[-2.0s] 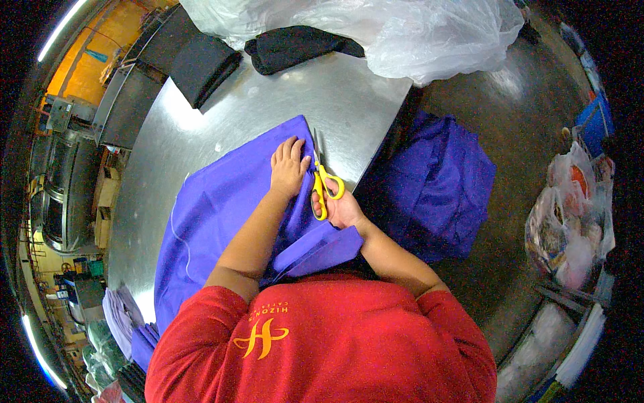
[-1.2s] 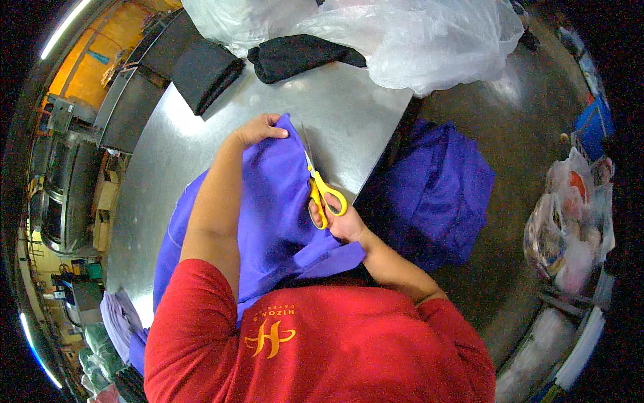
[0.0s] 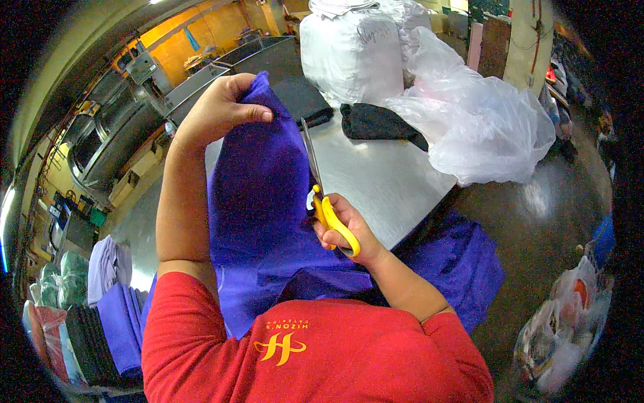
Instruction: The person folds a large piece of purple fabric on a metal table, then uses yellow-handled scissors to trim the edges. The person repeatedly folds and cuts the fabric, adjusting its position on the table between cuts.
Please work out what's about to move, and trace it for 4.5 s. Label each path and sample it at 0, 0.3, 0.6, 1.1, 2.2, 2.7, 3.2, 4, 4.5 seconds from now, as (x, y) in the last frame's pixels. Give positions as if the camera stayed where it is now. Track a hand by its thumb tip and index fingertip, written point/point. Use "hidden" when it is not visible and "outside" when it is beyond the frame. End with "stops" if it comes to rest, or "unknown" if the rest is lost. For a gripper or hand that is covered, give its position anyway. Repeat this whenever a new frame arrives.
large purple fabric: (260, 222) (256, 221) (254, 221) (253, 223) (245, 223) stops
yellow-handled scissors: (320, 199) (318, 197) (316, 196) (314, 196) (305, 190) (305, 192) (304, 197) (302, 190) (302, 190)
left hand: (273, 117)/(269, 103) (267, 117)/(260, 104) (264, 117)/(257, 104) (259, 118)/(252, 103) (240, 102)/(240, 94) (235, 105)/(235, 95) (234, 106)/(234, 97) (243, 119)/(243, 107) (245, 118)/(242, 109)
right hand: (323, 238)/(317, 204) (319, 237)/(315, 204) (320, 234)/(313, 203) (319, 235)/(312, 204) (319, 235)/(299, 197) (314, 235)/(300, 197) (307, 238)/(302, 203) (313, 239)/(297, 192) (306, 235)/(300, 196)

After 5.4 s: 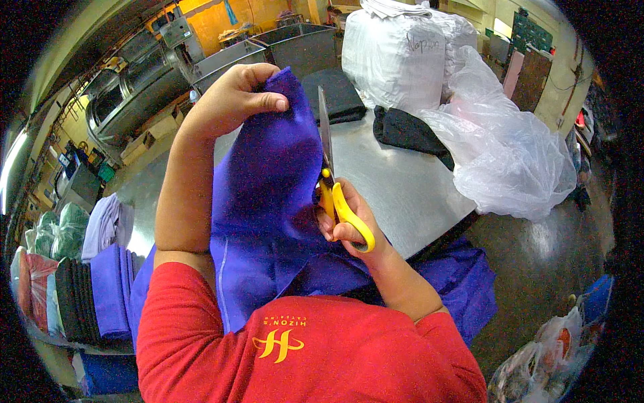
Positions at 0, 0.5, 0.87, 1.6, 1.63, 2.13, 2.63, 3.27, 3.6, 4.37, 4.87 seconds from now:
large purple fabric: (262, 216) (263, 215) (263, 216) (265, 222) (265, 223) (265, 225) (267, 229) (271, 239) (279, 221) (269, 215) (270, 227)
yellow-handled scissors: (330, 182) (330, 186) (328, 190) (337, 184) (337, 184) (338, 185) (340, 186) (348, 186) (392, 156) (393, 200) (393, 200)
left hand: (291, 106)/(290, 96) (293, 110)/(288, 102) (293, 115)/(283, 106) (307, 140)/(306, 125) (308, 141)/(308, 125) (310, 143)/(309, 130) (317, 158)/(315, 144) (321, 174)/(321, 162) (286, 121)/(289, 114) (247, 101)/(245, 102) (249, 125)/(237, 112)
right hand: (333, 236)/(321, 182) (332, 235)/(322, 192) (330, 237)/(322, 198) (345, 237)/(324, 187) (345, 236)/(325, 190) (345, 233)/(331, 196) (350, 235)/(329, 199) (351, 235)/(334, 193) (380, 188)/(394, 157) (352, 208)/(354, 206) (370, 209)/(377, 194)

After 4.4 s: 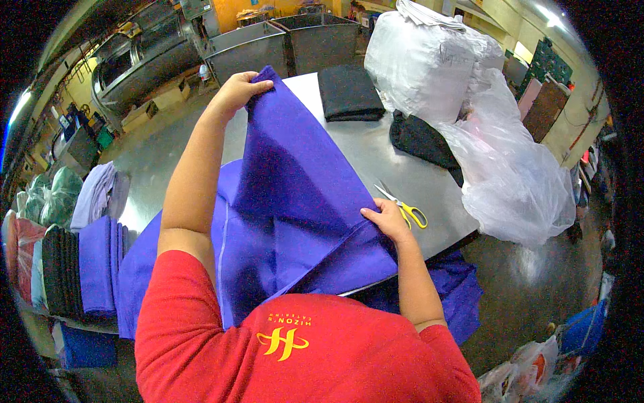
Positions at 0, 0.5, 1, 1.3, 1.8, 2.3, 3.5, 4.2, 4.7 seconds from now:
large purple fabric: (277, 207) (276, 219) (260, 223) (258, 223) (250, 233) (192, 271) (251, 333) (273, 345) (361, 358)
left hand: (272, 83)/(268, 84) (268, 109)/(257, 93) (282, 301)/(286, 295) (274, 282)/(267, 282) (169, 221)/(174, 223) (60, 277)/(62, 276) (188, 309)/(178, 292) (258, 352)/(256, 348) (243, 350)/(246, 341)
right hand: (361, 211)/(363, 208) (379, 214)/(388, 200) (348, 301)/(348, 280) (338, 288)/(333, 276) (337, 268)/(334, 262) (303, 314)/(301, 322) (564, 251)/(572, 243) (312, 366)/(298, 365) unknown

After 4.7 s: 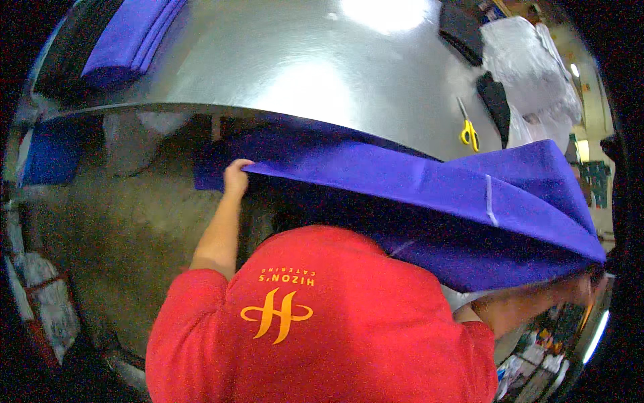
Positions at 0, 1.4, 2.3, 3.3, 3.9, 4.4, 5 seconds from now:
large purple fabric: (423, 201) (404, 184) (336, 148) (334, 149) (334, 152) (336, 154) (398, 178)
left hand: (242, 172)/(251, 163) (146, 149)/(145, 143) (214, 104)/(204, 106) (219, 101)/(216, 100) (221, 102)/(217, 102) (222, 100)/(217, 100) (199, 124)/(195, 123)
right hand: (597, 258)/(602, 257) (490, 191)/(488, 191) (496, 201)/(493, 207) (495, 200)/(492, 206) (495, 201)/(492, 205) (495, 200)/(490, 205) (491, 197)/(490, 198)

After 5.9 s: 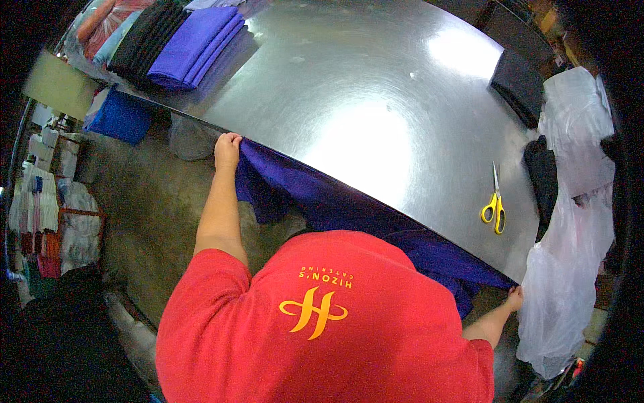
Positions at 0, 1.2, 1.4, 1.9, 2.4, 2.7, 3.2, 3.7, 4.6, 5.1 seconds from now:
large purple fabric: (347, 209) (362, 215) (370, 222) (375, 252) (387, 259) (404, 256) (451, 313) (415, 283) (405, 261) (388, 248)
left hand: (239, 137)/(237, 137) (238, 137)/(234, 137) (260, 141)/(256, 139) (395, 228)/(391, 222) (383, 239)/(387, 236) (312, 184)/(315, 177) (307, 199)/(308, 193) (127, 96)/(133, 83) (194, 157)/(193, 156) (221, 153)/(218, 153)
right hand: (518, 285)/(518, 286) (518, 281)/(516, 281) (516, 300)/(516, 304) (395, 232)/(396, 220) (400, 253)/(404, 253) (504, 283)/(504, 278) unknown

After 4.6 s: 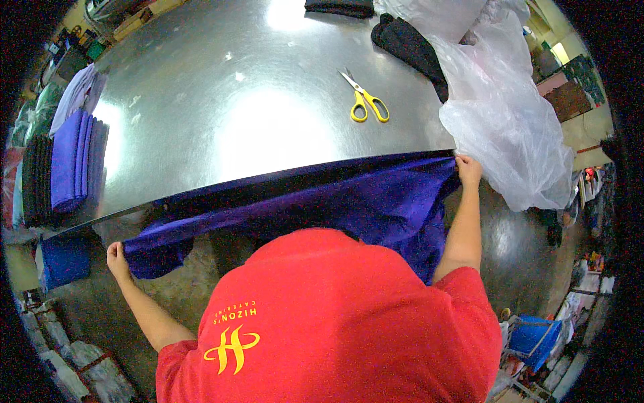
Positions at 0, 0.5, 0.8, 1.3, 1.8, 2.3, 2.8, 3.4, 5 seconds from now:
large purple fabric: (312, 205) (293, 205) (272, 206) (270, 206) (268, 210) (273, 210) (267, 225) (243, 213) (346, 210)
left hand: (118, 243)/(118, 243) (132, 226)/(130, 227) (134, 210)/(133, 212) (132, 201)/(131, 202) (131, 202)/(131, 203) (174, 201)/(173, 198) (253, 207)/(250, 204) (199, 203)/(196, 194) (253, 200)/(252, 196)
right hand: (458, 157)/(459, 155) (456, 150)/(460, 152) (462, 152)/(465, 154) (463, 153)/(466, 155) (464, 153)/(468, 156) (463, 162)/(471, 161) (260, 202)/(258, 198) (270, 156)/(270, 153) (446, 175)/(447, 174)

